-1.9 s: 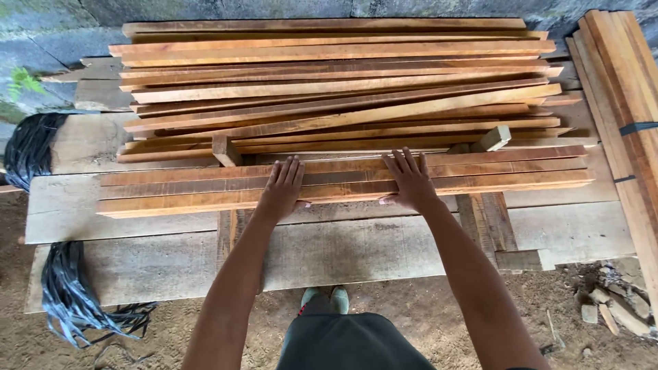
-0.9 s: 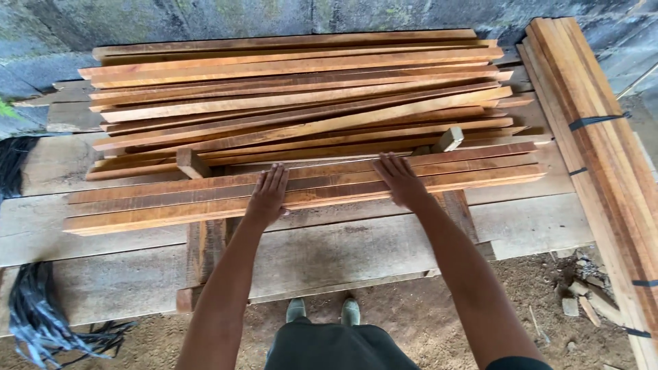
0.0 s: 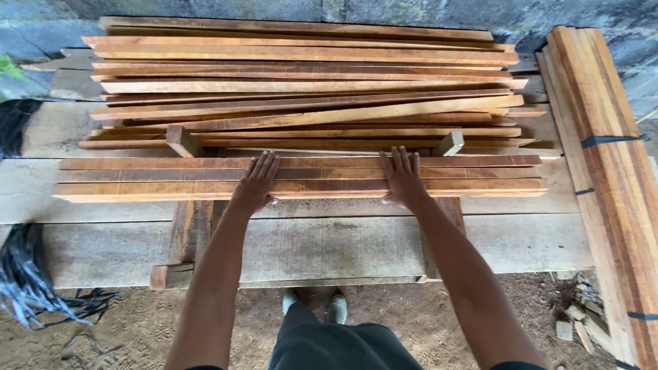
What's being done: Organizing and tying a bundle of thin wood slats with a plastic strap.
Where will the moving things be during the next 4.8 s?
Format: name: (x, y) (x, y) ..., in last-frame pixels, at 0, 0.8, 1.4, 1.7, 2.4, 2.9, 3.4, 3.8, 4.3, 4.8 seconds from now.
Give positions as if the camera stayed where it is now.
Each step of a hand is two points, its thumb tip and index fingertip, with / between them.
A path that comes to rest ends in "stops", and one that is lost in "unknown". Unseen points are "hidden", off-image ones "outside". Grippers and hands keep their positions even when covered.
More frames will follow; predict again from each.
orange wood slat stack: (305, 189) (305, 189) (305, 189) (305, 189) (305, 189) (305, 194) (300, 215) (304, 224) (302, 238) (302, 239)
left hand: (270, 203)/(278, 158) (230, 204)/(239, 157) (230, 205)/(239, 156) (230, 206)/(240, 158) (227, 204)/(234, 166) (225, 189)/(234, 167) (221, 211)/(228, 193) (223, 225)/(224, 215) (219, 240)/(220, 235) (220, 242)/(223, 239)
right hand: (386, 201)/(381, 152) (384, 201)/(378, 151) (386, 199)/(381, 150) (385, 202)/(380, 153) (389, 201)/(381, 162) (391, 200)/(382, 165) (394, 220)/(385, 189) (395, 234)/(392, 208) (394, 244)/(392, 223) (399, 245)/(396, 231)

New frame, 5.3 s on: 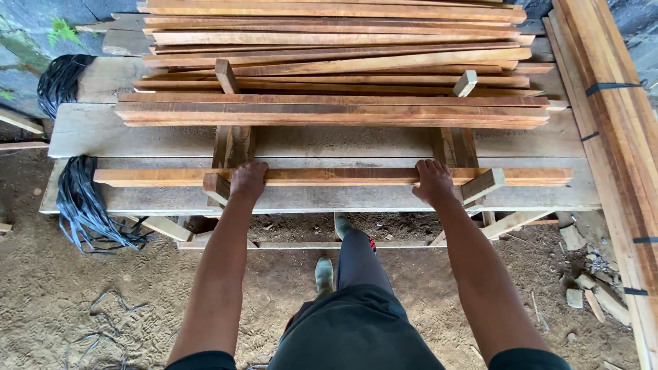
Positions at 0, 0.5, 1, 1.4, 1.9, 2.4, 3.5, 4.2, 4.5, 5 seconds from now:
left hand: (259, 176)/(264, 172) (275, 183)/(263, 174) (301, 173)/(293, 179) (302, 165)/(290, 178) (274, 162)/(255, 181) (268, 160)/(266, 166) (272, 171)/(277, 167) (267, 107)/(266, 124) (266, 109)/(261, 123) (267, 114)/(263, 128)
right hand: (416, 188)/(420, 170) (406, 170)/(419, 175) (386, 175)/(387, 177) (369, 170)/(374, 177) (411, 155)/(419, 174) (403, 165)/(409, 170) (405, 162)/(407, 162) (423, 100)/(420, 120) (423, 101)/(422, 121) (425, 107)/(421, 122)

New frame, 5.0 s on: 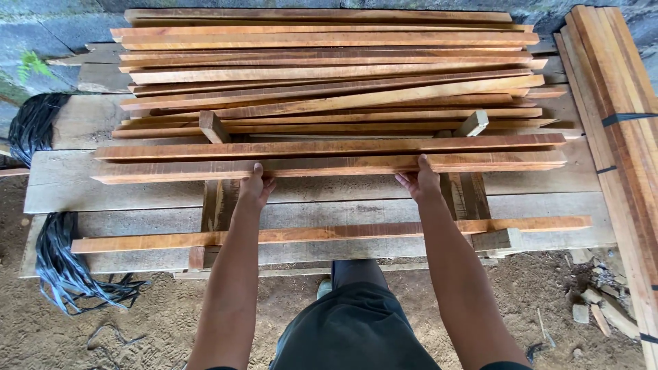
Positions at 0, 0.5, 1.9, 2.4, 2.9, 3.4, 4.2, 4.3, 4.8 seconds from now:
dark brown wood slat stack: (331, 165) (328, 178) (325, 177) (326, 180) (321, 199) (324, 218) (324, 226) stops
left hand: (255, 162)/(252, 173) (254, 175)/(251, 185) (267, 192)/(262, 179) (267, 196)/(261, 183) (272, 212)/(259, 202) (278, 214)/(259, 227) (320, 255)/(297, 225) (329, 254)/(312, 219) (250, 250)/(247, 223)
right hand: (424, 154)/(421, 165) (425, 165)/(418, 176) (401, 186)/(405, 176) (401, 187)/(405, 181) (398, 207)/(406, 194) (388, 210)/(403, 208) (369, 252)/(370, 221) (354, 248)/(355, 220) (415, 245)/(419, 218)

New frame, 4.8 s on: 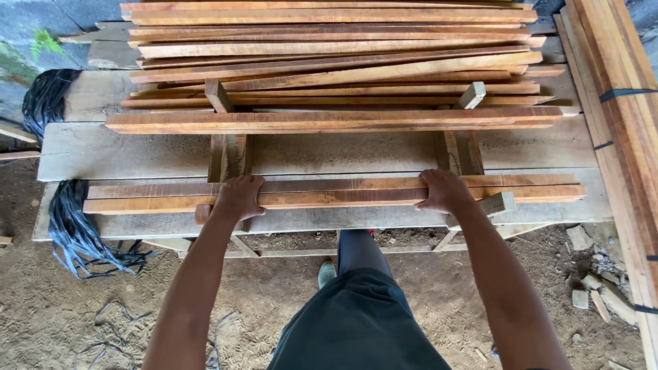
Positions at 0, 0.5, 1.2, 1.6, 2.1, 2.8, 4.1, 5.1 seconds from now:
left hand: (261, 211)/(257, 186) (263, 211)/(257, 187) (306, 177)/(291, 190) (305, 176)/(293, 187) (290, 135)/(290, 119) (280, 134)/(276, 121) (283, 96)/(274, 113) (282, 114)/(273, 131)
right hand: (420, 207)/(424, 183) (415, 208)/(423, 182) (374, 172)/(394, 197) (373, 177)/(392, 187) (391, 125)/(389, 104) (390, 125)/(398, 116) (376, 100)/(388, 111) (375, 123)/(389, 133)

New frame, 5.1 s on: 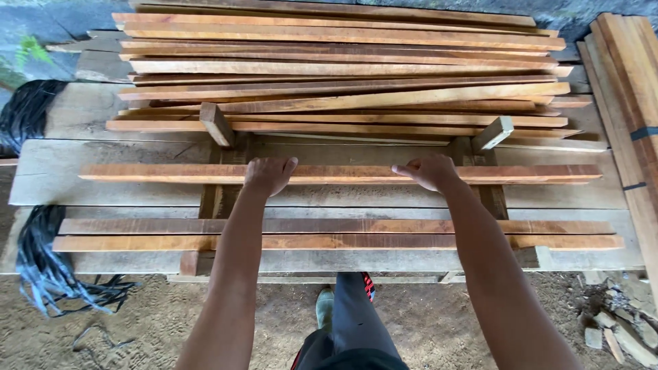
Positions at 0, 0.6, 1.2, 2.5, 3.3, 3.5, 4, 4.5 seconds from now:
reddish wood slat stack: (340, 174) (349, 207) (352, 226) (343, 224) (348, 222) (344, 214) stops
left hand: (294, 162)/(284, 176) (298, 194)/(284, 208) (293, 214)/(286, 221) (289, 215)/(282, 220) (255, 213)/(253, 217) (256, 214)/(255, 213) (268, 226)/(268, 218) (285, 243)/(268, 217)
right hand: (395, 171)/(409, 179) (401, 203)/(415, 214) (411, 217)/(422, 220) (416, 226)/(427, 221) (452, 220)/(462, 219) (455, 222)/(460, 213) (455, 232)/(459, 214) (441, 230)/(456, 208)

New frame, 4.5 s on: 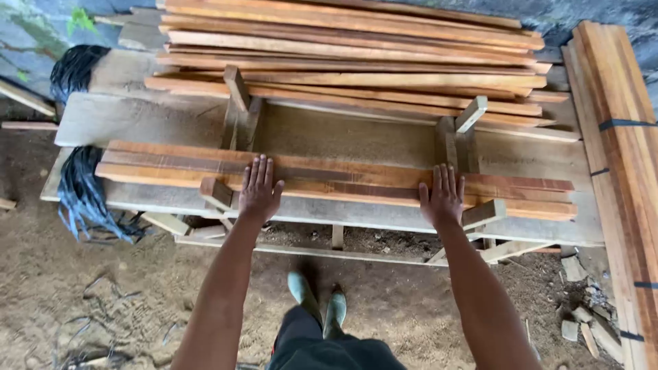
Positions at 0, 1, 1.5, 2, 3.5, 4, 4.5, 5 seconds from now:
black plastic strap: hidden hidden hidden hidden hidden hidden (66, 156) outside
left hand: (282, 183)/(269, 159) (242, 210)/(254, 203) (200, 174)/(194, 149) (204, 175)/(194, 149) (108, 155)/(122, 160) (95, 159)/(96, 162) (69, 148)/(77, 155) (9, 116)/(16, 118)
right hand: (422, 185)/(436, 167) (266, 175)/(284, 154) (264, 175)/(282, 152) (260, 171)/(283, 151) (156, 156)/(188, 136) stops

